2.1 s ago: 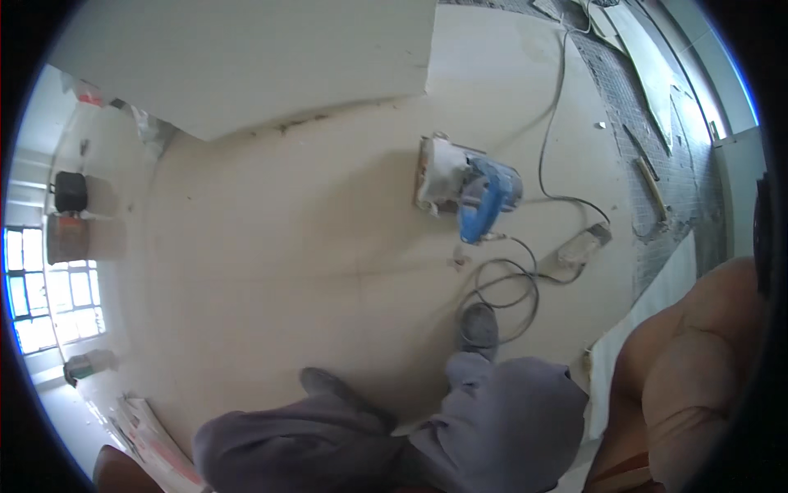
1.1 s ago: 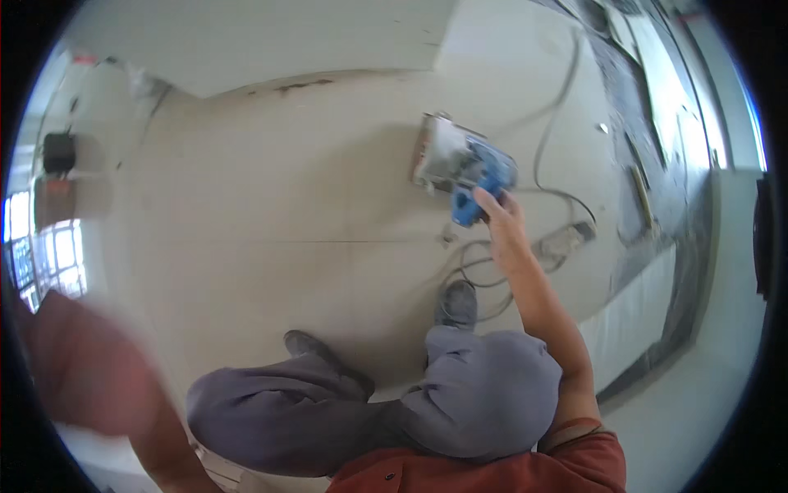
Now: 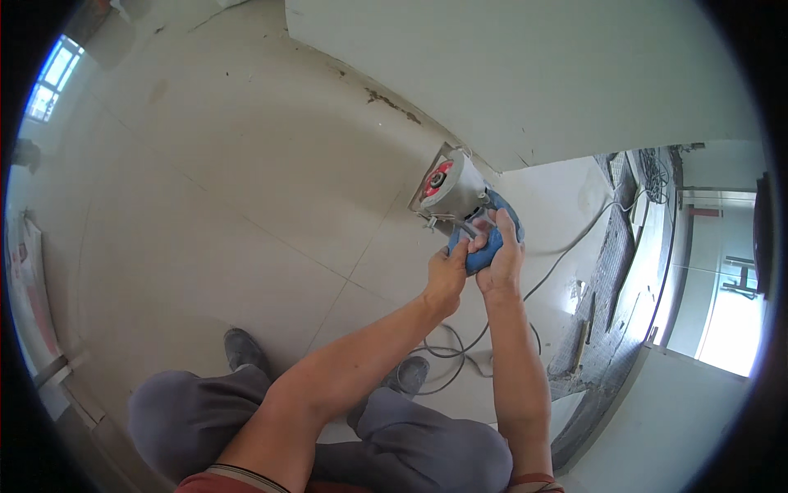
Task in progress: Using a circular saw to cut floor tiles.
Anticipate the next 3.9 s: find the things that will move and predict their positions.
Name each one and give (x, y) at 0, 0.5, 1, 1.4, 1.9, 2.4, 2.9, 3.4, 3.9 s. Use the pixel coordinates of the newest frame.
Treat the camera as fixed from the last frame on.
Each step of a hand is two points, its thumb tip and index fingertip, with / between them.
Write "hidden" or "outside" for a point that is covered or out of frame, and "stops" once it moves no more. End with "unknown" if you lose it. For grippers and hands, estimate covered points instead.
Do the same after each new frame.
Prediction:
blue and grey circular saw: (465, 203) (469, 186) (457, 171) (454, 167) (451, 165) stops
left hand: (461, 237)/(468, 249) (468, 224)/(472, 236) (452, 206)/(460, 215) (450, 204)/(459, 218) (449, 202)/(458, 215) (447, 201)/(455, 212) (442, 199)/(452, 212) stops
right hand: (501, 212)/(491, 213) (505, 198)/(497, 208) (489, 178)/(483, 189) (486, 175)/(480, 187) (483, 172)/(477, 184) (482, 172)/(477, 184) (477, 171)/(473, 182) stops

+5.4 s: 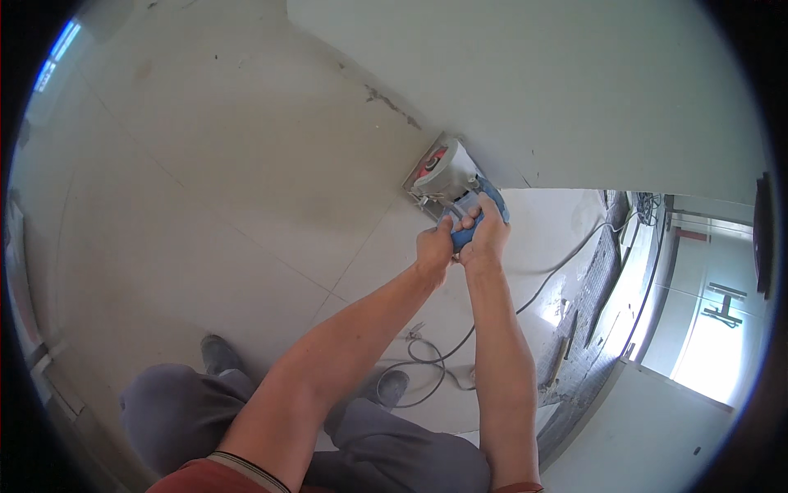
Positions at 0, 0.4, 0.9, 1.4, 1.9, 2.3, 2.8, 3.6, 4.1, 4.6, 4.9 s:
blue and grey circular saw: (456, 189) (453, 190) (450, 193) (448, 193) (445, 193) (445, 192) (440, 193) (438, 194) stops
left hand: (447, 215)/(456, 228) (444, 219)/(454, 232) (438, 221)/(450, 235) (437, 222)/(448, 236) (436, 221)/(447, 233) (437, 223)/(446, 235) (433, 224)/(444, 235) (431, 226)/(442, 241) (428, 228)/(438, 242) stops
right hand: (482, 195)/(480, 204) (480, 199)/(480, 206) (476, 201)/(475, 208) (473, 201)/(471, 207) (470, 201)/(470, 210) (471, 203)/(470, 209) (467, 206)/(466, 214) (466, 205)/(466, 213) (463, 207)/(461, 213) stops

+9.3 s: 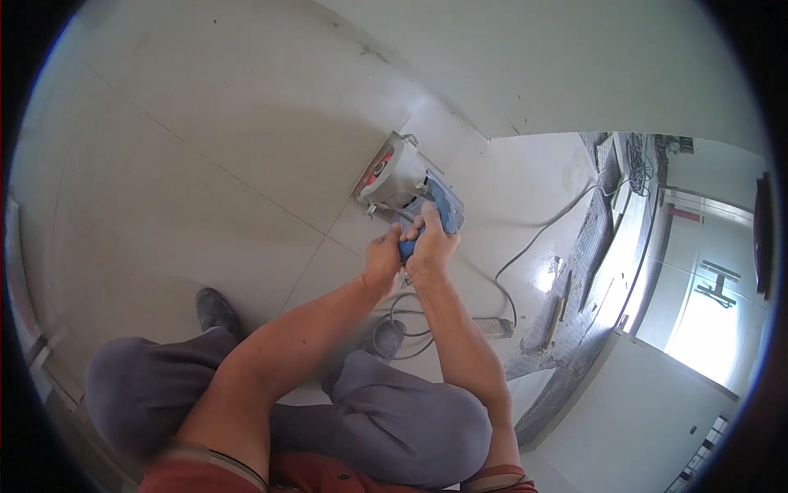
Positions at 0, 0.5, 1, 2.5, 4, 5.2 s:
blue and grey circular saw: (408, 186) (411, 188) (416, 190) (421, 196) (425, 201) (429, 203)
left hand: (394, 224)/(405, 235) (396, 226)/(406, 239) (399, 228)/(409, 240) (405, 234)/(415, 247) (413, 239)/(422, 251) (416, 243)/(425, 254)
right hand: (427, 205)/(424, 215) (429, 208)/(426, 219) (433, 210)/(429, 221) (439, 218)/(437, 230) (447, 223)/(444, 232) (451, 226)/(449, 241)

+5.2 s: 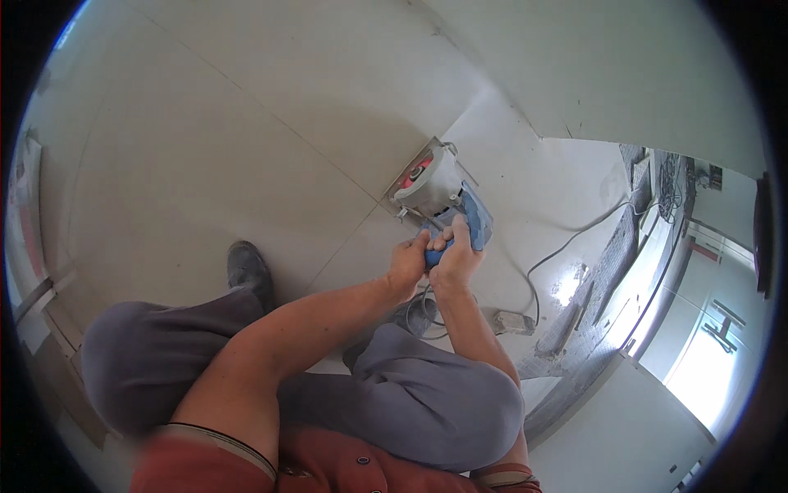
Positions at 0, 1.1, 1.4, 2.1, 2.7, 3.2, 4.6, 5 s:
blue and grey circular saw: (441, 195) (446, 200) (442, 198) (446, 204) (447, 205) stops
right hand: (458, 218)/(455, 231) (457, 223)/(455, 232) (458, 221)/(455, 231) (462, 227)/(459, 236) (463, 230)/(460, 233) (463, 231)/(460, 242) stops

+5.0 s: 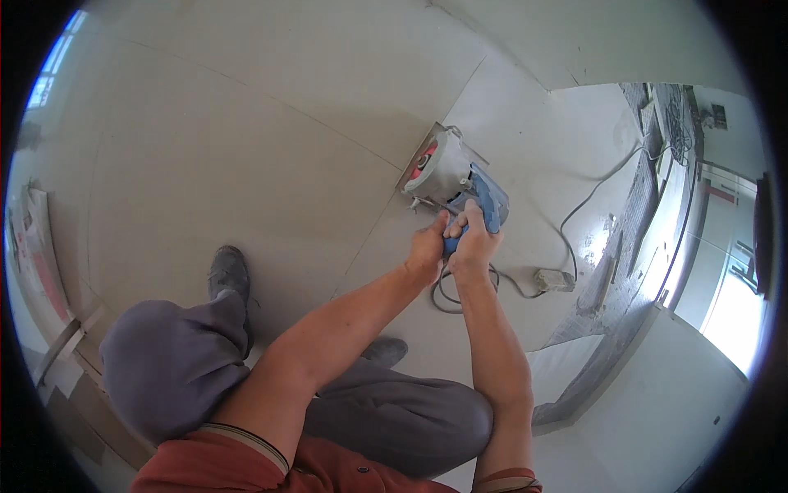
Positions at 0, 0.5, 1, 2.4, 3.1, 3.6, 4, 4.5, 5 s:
blue and grey circular saw: (452, 179) (453, 180) (457, 183) (457, 185) (461, 190) stops
left hand: (441, 212)/(451, 225) (443, 214)/(452, 228) (445, 215)/(454, 231) (445, 218)/(456, 231) (446, 219)/(456, 232) (448, 221)/(459, 234) (449, 222)/(460, 236) stops
right hand: (471, 203)/(467, 210) (472, 204)/(469, 209) (474, 207)/(472, 218) (475, 209)/(471, 216) (475, 211)/(473, 222) (477, 212)/(475, 223) stops

